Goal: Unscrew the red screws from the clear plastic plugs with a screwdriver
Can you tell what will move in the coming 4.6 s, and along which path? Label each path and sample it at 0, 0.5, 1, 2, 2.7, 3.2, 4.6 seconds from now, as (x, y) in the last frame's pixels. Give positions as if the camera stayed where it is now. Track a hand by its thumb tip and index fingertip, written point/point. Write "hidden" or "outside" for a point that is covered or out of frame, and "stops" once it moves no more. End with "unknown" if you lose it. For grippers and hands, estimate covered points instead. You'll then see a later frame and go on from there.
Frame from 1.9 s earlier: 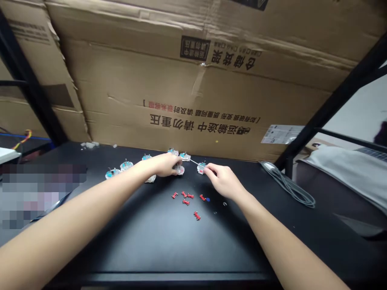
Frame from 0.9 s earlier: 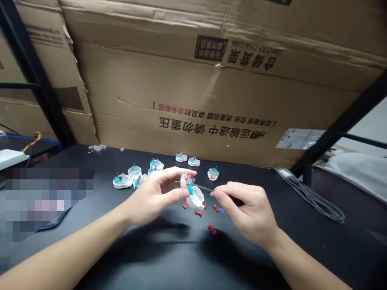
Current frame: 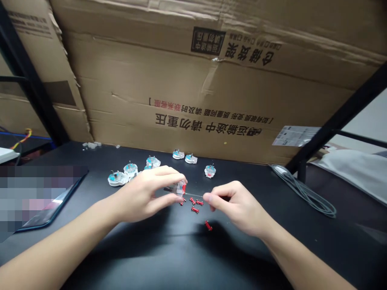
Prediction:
screwdriver with purple and red handle: (204, 199) (224, 183) (227, 185) (227, 180) (223, 183) (222, 180) (226, 187)
clear plug with white and teal cover: (178, 188) (185, 184) (185, 187) (183, 181) (183, 181) (185, 184) (186, 189)
small red screw piece: (184, 188) (185, 176) (185, 179) (183, 175) (183, 174) (186, 178) (188, 184)
left hand: (182, 196)/(184, 190) (189, 183)/(190, 184) (190, 187)/(190, 182) (187, 182)/(188, 177) (186, 181)/(187, 175) (190, 187)/(190, 177) (190, 189)/(192, 188)
right hand: (203, 194)/(210, 214) (222, 178)/(219, 177) (231, 180)/(239, 162) (232, 185)/(244, 167) (226, 184)/(228, 169) (224, 184)/(219, 181) (225, 187)/(222, 178)

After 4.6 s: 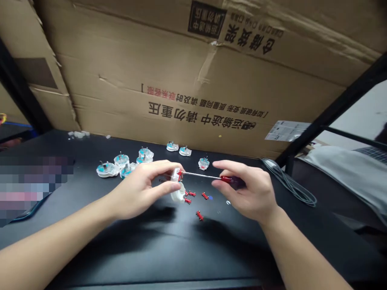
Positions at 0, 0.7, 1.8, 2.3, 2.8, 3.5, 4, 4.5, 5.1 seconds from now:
screwdriver with purple and red handle: (218, 178) (221, 171) (214, 182) (207, 186) (208, 185) (205, 183) (209, 187) (214, 189) (219, 202)
clear plug with white and teal cover: (177, 180) (176, 178) (181, 187) (185, 190) (187, 190) (189, 193) (191, 198) (191, 193) (184, 195)
small red screw piece: (180, 175) (180, 172) (189, 186) (191, 189) (192, 189) (194, 192) (194, 191) (194, 189) (198, 184)
left hand: (181, 181)/(184, 179) (181, 180)/(182, 175) (186, 197)/(191, 162) (188, 202)/(195, 169) (189, 199)/(197, 169) (188, 203)/(199, 181) (190, 205)/(199, 191) (194, 200)/(196, 183) (189, 186)/(189, 173)
right hand: (217, 178)/(214, 169) (225, 170)/(232, 149) (196, 183)/(193, 190) (191, 187)/(192, 195) (191, 189)/(193, 195) (190, 193)/(192, 196) (191, 198)/(192, 198) (194, 187)/(193, 194) (202, 187)/(200, 189)

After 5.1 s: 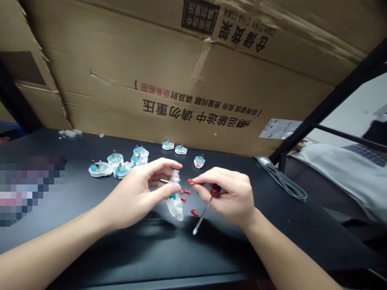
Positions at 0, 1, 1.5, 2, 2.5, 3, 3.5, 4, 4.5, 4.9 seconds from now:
screwdriver with purple and red handle: (211, 199) (207, 194) (209, 180) (207, 162) (201, 178) (207, 182) (205, 169) (206, 176) (199, 181) (197, 179)
clear plug with white and teal cover: (175, 192) (123, 185) (124, 185) (124, 177) (123, 168) stops
clear plug with white and teal cover: (199, 162) (199, 162) (199, 162) (199, 162) (187, 180) (181, 185) (166, 164) (173, 176) (167, 172) (167, 176)
small red screw piece: (191, 181) (183, 185) (182, 182) (167, 180) hidden hidden hidden hidden hidden hidden
small red screw piece: (198, 165) (198, 165) (195, 174) (192, 181) (189, 188) (185, 185) (165, 150) (174, 165) (172, 171) (173, 170)
left hand: (182, 184)/(182, 170) (185, 188)/(185, 188) (183, 186)/(184, 185) (164, 179)/(169, 176) (175, 183)/(188, 163) (181, 196)/(189, 178) (166, 155)/(171, 149) (174, 172)/(180, 162) (174, 185)/(173, 176) (176, 178)/(171, 187)
right hand: (195, 184)/(193, 186) (186, 183)/(187, 188) (193, 171)/(191, 178) (200, 163)/(202, 152) (186, 188)/(185, 175) (182, 191)/(176, 178) (207, 165)/(205, 175) (203, 173)/(205, 184) (195, 177)/(201, 195) (192, 176)/(208, 195)

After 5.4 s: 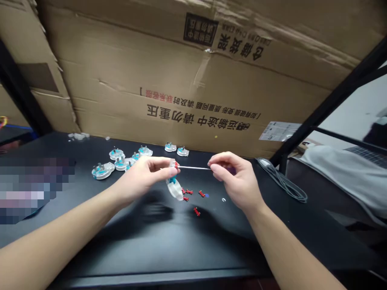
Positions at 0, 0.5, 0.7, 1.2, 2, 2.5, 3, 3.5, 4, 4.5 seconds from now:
screwdriver with purple and red handle: (211, 168) (215, 171) (215, 172) (211, 171) (211, 171) (209, 169) (211, 171) (218, 177) (215, 173) (216, 171)
left hand: (180, 172)/(182, 172) (179, 174)/(179, 174) (179, 172)/(180, 173) (179, 171)/(181, 170) (178, 171)/(180, 165) (180, 176)/(183, 168) (180, 174)/(181, 168) (183, 179)/(185, 179) stops
right hand: (209, 165)/(207, 166) (217, 168)/(224, 155) (217, 168)/(227, 153) (215, 168)/(223, 151) (209, 174)/(216, 157) (210, 170)/(205, 171) (208, 174)/(206, 171) (215, 177)/(218, 176) (218, 168)/(216, 162) (220, 166)/(224, 159)

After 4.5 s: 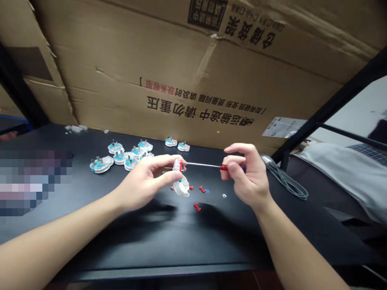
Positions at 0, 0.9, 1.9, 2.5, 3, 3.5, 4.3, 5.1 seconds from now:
screwdriver with purple and red handle: (220, 167) (217, 165) (206, 169) (202, 172) (200, 174) (220, 155) (219, 159) (222, 164)
clear plug with white and teal cover: (179, 173) (176, 169) (180, 174) (182, 179) (182, 179) (150, 168) (148, 164) hidden
clear plug with white and teal cover: (171, 143) (171, 143) (171, 143) (171, 143) (171, 143) (171, 143) (174, 142) (181, 144)
small red screw piece: (182, 166) (179, 162) (186, 174) (187, 188) (187, 201) stops
left hand: (185, 172)/(184, 175) (180, 170)/(181, 168) (182, 180)/(192, 165) (189, 190)/(190, 168) (191, 190)/(190, 169) (151, 170)/(157, 166) (175, 146)/(174, 140) (178, 149)/(180, 143)
right hand: (224, 162)/(229, 154) (220, 164)/(227, 154) (195, 172)/(193, 174) (189, 179)/(189, 183) (188, 178)/(190, 184) (217, 151)/(218, 172) (219, 150)/(221, 173) (218, 168)/(220, 191)

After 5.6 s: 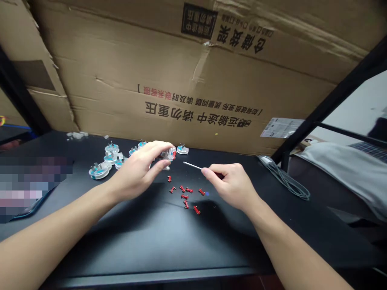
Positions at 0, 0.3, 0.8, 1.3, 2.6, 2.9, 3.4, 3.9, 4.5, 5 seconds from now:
screwdriver with purple and red handle: (206, 170) (206, 173) (204, 173) (203, 174) (216, 173) (218, 170) (215, 166) (216, 168) (213, 169) (215, 166)
clear plug with white and teal cover: (169, 154) (177, 163) (177, 169) (175, 168) (175, 168) (174, 169) (173, 165) stops
left hand: (170, 160)/(175, 150) (175, 159)/(183, 152) (178, 163)/(187, 158) (179, 163)/(186, 161) (179, 171)/(182, 165) (180, 172)/(182, 170) (179, 167)/(181, 164) (178, 168)/(181, 164) (176, 167)/(182, 158) (179, 171)/(184, 162)
right hand: (202, 170)/(216, 187) (204, 172)/(208, 189) (202, 172)/(206, 190) (202, 172)/(205, 190) (218, 163)/(223, 158) (220, 167)/(232, 157) (217, 170)/(228, 157) (218, 168)/(231, 156) (219, 167)/(212, 167) (221, 166)/(212, 167)

